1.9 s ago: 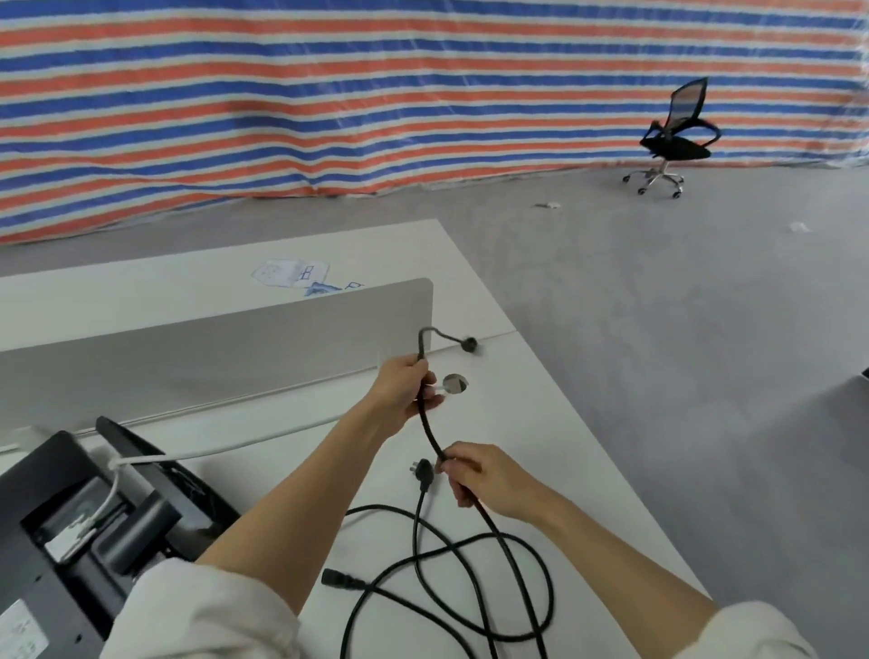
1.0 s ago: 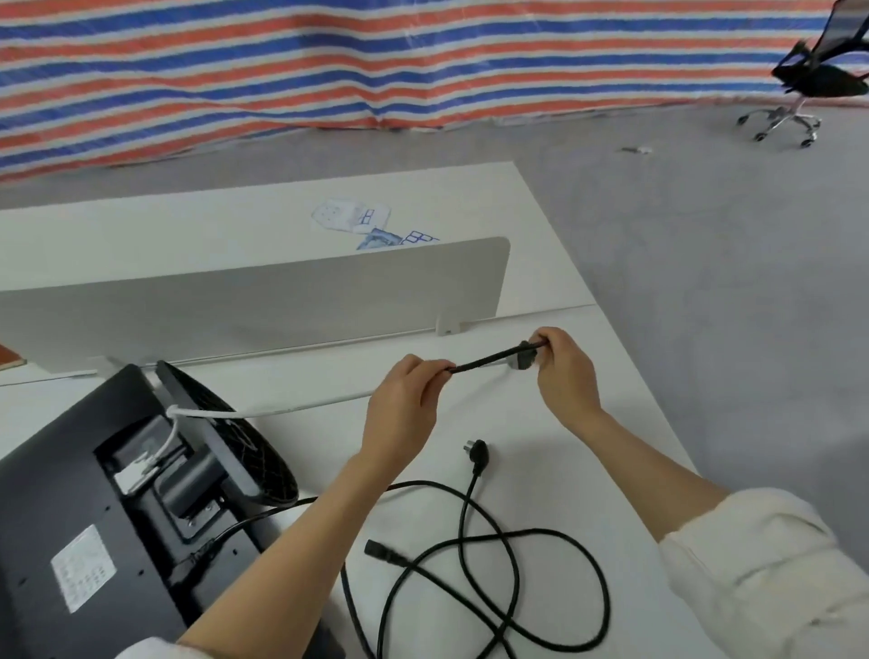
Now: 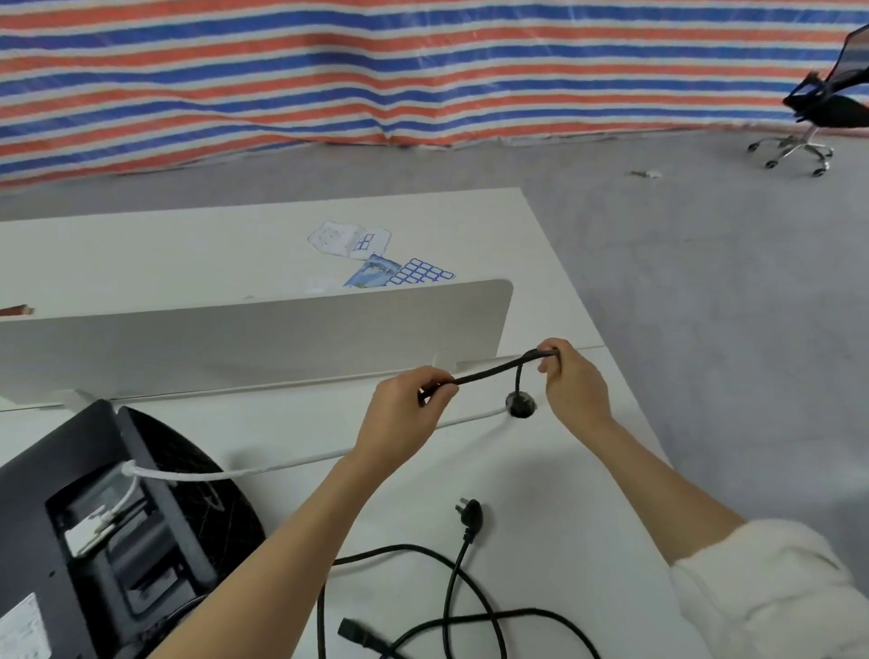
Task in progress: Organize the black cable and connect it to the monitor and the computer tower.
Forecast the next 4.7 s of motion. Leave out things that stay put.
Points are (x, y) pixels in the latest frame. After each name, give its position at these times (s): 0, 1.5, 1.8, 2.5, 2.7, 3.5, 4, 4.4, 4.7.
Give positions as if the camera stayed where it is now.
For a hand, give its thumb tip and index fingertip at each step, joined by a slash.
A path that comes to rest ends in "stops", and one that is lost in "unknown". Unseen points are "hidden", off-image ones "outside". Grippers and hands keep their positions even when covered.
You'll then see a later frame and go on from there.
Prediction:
black monitor power cable: (478, 376) (410, 471) (480, 525) (470, 572) (474, 543) (435, 485) (427, 470) (435, 507) (431, 513)
left hand: (450, 384)/(454, 385) (446, 398)/(444, 387) (422, 390)/(432, 384) (400, 567)/(409, 566) (392, 532)/(399, 531) (373, 489)/(386, 476) (369, 486)/(376, 470) (393, 513)/(398, 498) (400, 537)/(398, 506)
right hand: (558, 358)/(541, 350) (501, 411)/(495, 399) (484, 481)/(449, 510) (518, 481)/(518, 452) (519, 508)/(520, 460) (470, 590)/(464, 597) (521, 456)/(535, 439) (516, 426)/(519, 425) (532, 476)/(524, 465)

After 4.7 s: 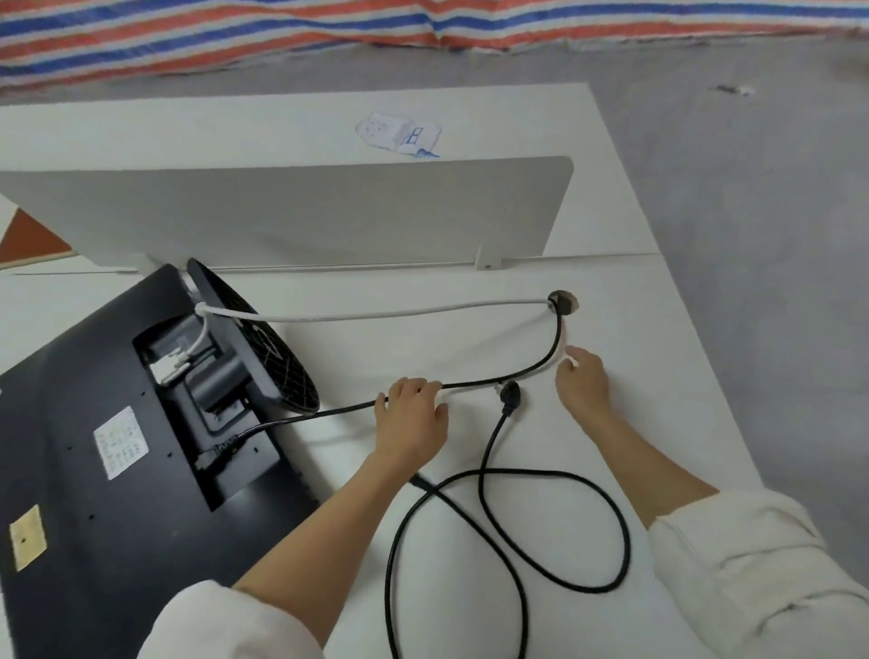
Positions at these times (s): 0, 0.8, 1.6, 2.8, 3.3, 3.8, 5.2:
black monitor power cable: (468, 385) (431, 260) (431, 260) (454, 407) (451, 444) (471, 457) (496, 481)
white power strip with blue sockets: hidden (485, 563) (485, 563) (485, 563) (485, 563) (485, 563) (461, 543)
left hand: (439, 400)/(437, 377) outside (473, 615)/(476, 605) (472, 464)/(475, 455) (457, 513)/(453, 510) (444, 527)/(455, 527) (444, 524)/(448, 508)
right hand: (570, 364)/(563, 357) outside outside (464, 514)/(470, 505) (479, 529)/(470, 530) (483, 543)/(482, 542) (481, 544)/(473, 547)

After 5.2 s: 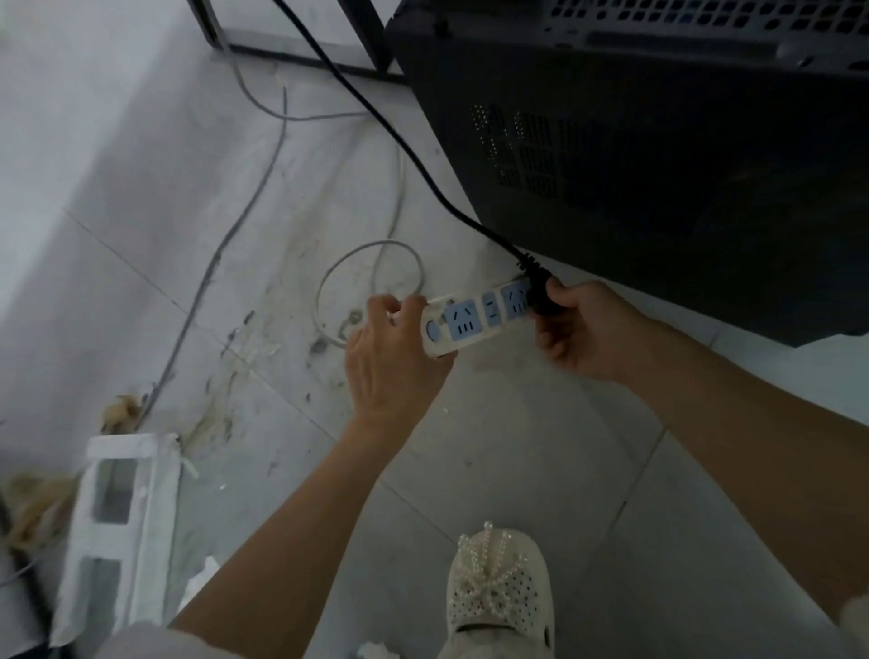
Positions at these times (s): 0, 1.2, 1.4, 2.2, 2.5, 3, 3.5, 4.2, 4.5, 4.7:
black monitor power cable: (401, 143) (423, 125) (427, 126) (436, 141) (429, 155) (445, 152) (444, 153) (425, 176) (430, 175) (396, 189)
white power strip with blue sockets: (486, 311) (500, 300) (505, 302) (501, 300) (498, 301) (496, 304) (486, 303) (469, 347) (476, 350) (483, 363)
left hand: (451, 354)/(416, 320) (476, 342)/(440, 307) (481, 343)/(445, 310) (477, 344)/(439, 314) (475, 346)/(438, 313) (475, 347)/(437, 315) (464, 343)/(425, 311) (430, 382)/(431, 323) (438, 389)/(438, 331) (492, 397)/(470, 346)
right hand: (538, 287)/(532, 308) (574, 277)/(555, 300) (571, 275)/(550, 295) (560, 275)/(530, 299) (547, 267)/(543, 298) (551, 274)/(558, 278) (536, 271)/(553, 282) (492, 341)/(498, 318) (495, 343)/(502, 322) (498, 340)/(514, 310)

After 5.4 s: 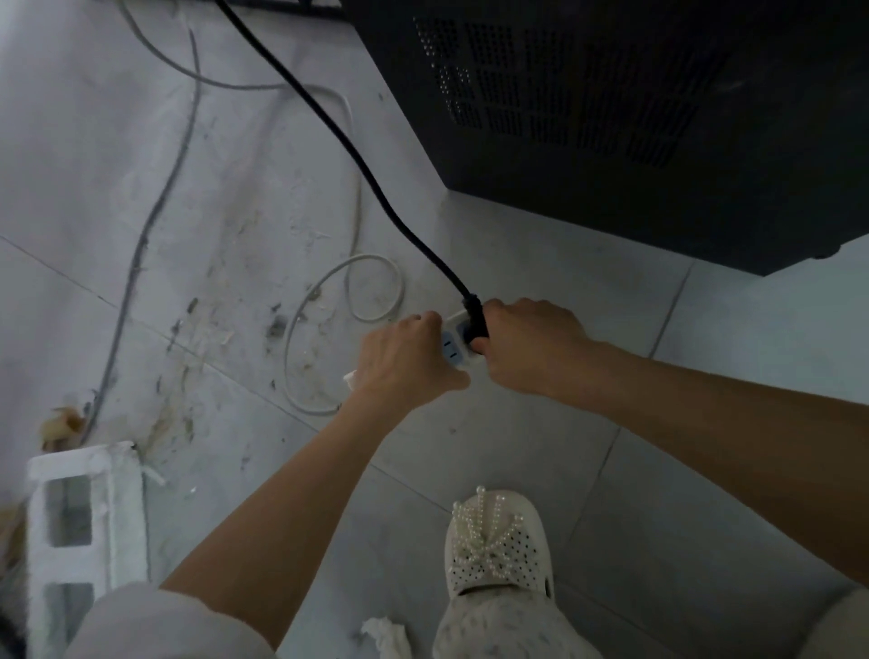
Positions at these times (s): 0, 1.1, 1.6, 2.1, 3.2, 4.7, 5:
left hand: (460, 369)/(433, 341) (500, 413)/(449, 372) unknown
right hand: (477, 339)/(488, 316) (658, 436)/(683, 463) unknown

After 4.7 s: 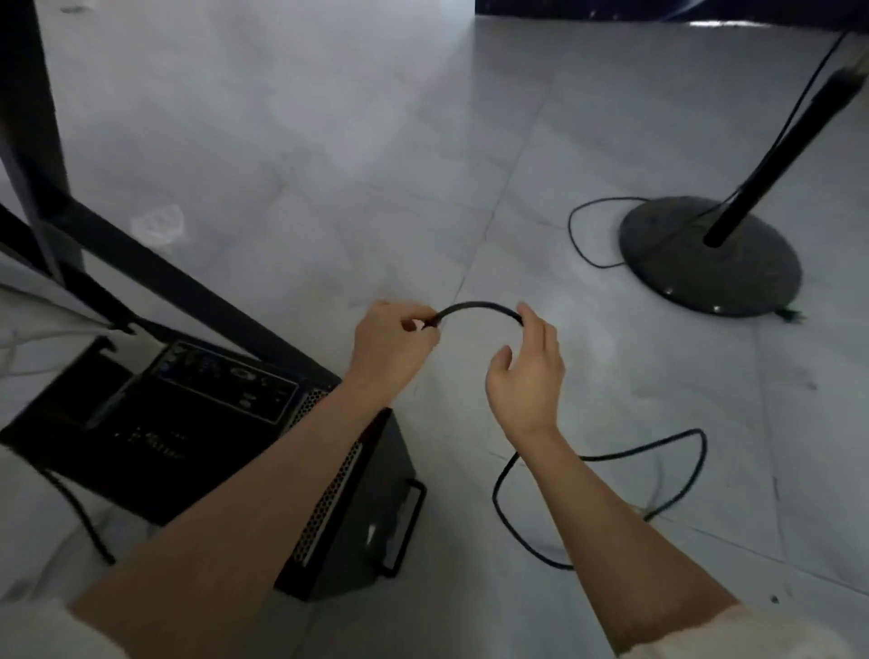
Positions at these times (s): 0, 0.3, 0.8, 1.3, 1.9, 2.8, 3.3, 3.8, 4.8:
black computer power cable: (597, 458) (468, 440) (459, 491) (459, 489) (597, 534) (458, 485) (546, 530) (568, 512) (546, 433)
left hand: (433, 330)/(444, 322) (364, 324)/(363, 318) (321, 342)/(319, 342) (251, 338)/(253, 330) (256, 367)/(252, 346) (336, 395)/(335, 386) (494, 462)/(506, 401) (504, 502)/(509, 499) (486, 473)/(490, 440)
right hand: (508, 350)/(520, 308) (433, 316)/(424, 302) (310, 373)/(311, 401) (323, 385)/(321, 382) (309, 410)/(325, 400) (410, 371)/(407, 357) (527, 506)/(523, 495) (614, 538)/(603, 536) (543, 519)/(537, 526)

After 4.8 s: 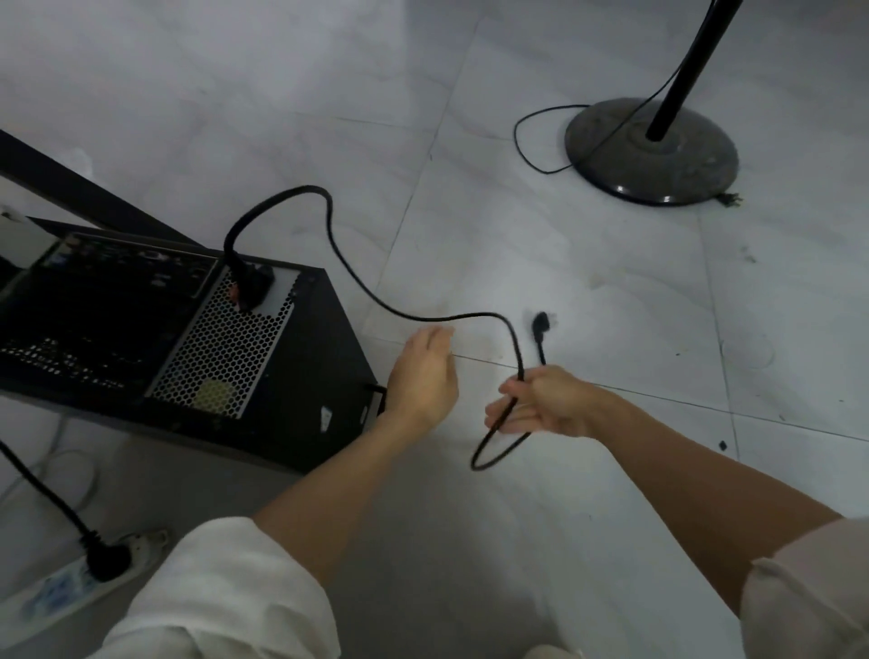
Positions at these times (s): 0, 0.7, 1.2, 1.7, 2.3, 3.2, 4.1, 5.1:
black computer power cable: (505, 322) (390, 419) (308, 485) (234, 450) (259, 453) (237, 510) (209, 487) (227, 479)
left hand: (445, 355)/(447, 326) (363, 489)/(375, 499) (239, 538)/(242, 548) (116, 612)/(162, 578) outside (36, 595)/(38, 604) (11, 578)/(9, 574) (44, 569)/(52, 554)
right hand: (505, 390)/(500, 397) (401, 523)/(387, 508) (324, 608)/(316, 608) (178, 578)/(144, 594) (229, 551)/(204, 563) (173, 608)/(138, 551) (158, 551)/(117, 519) (143, 586)/(81, 549)

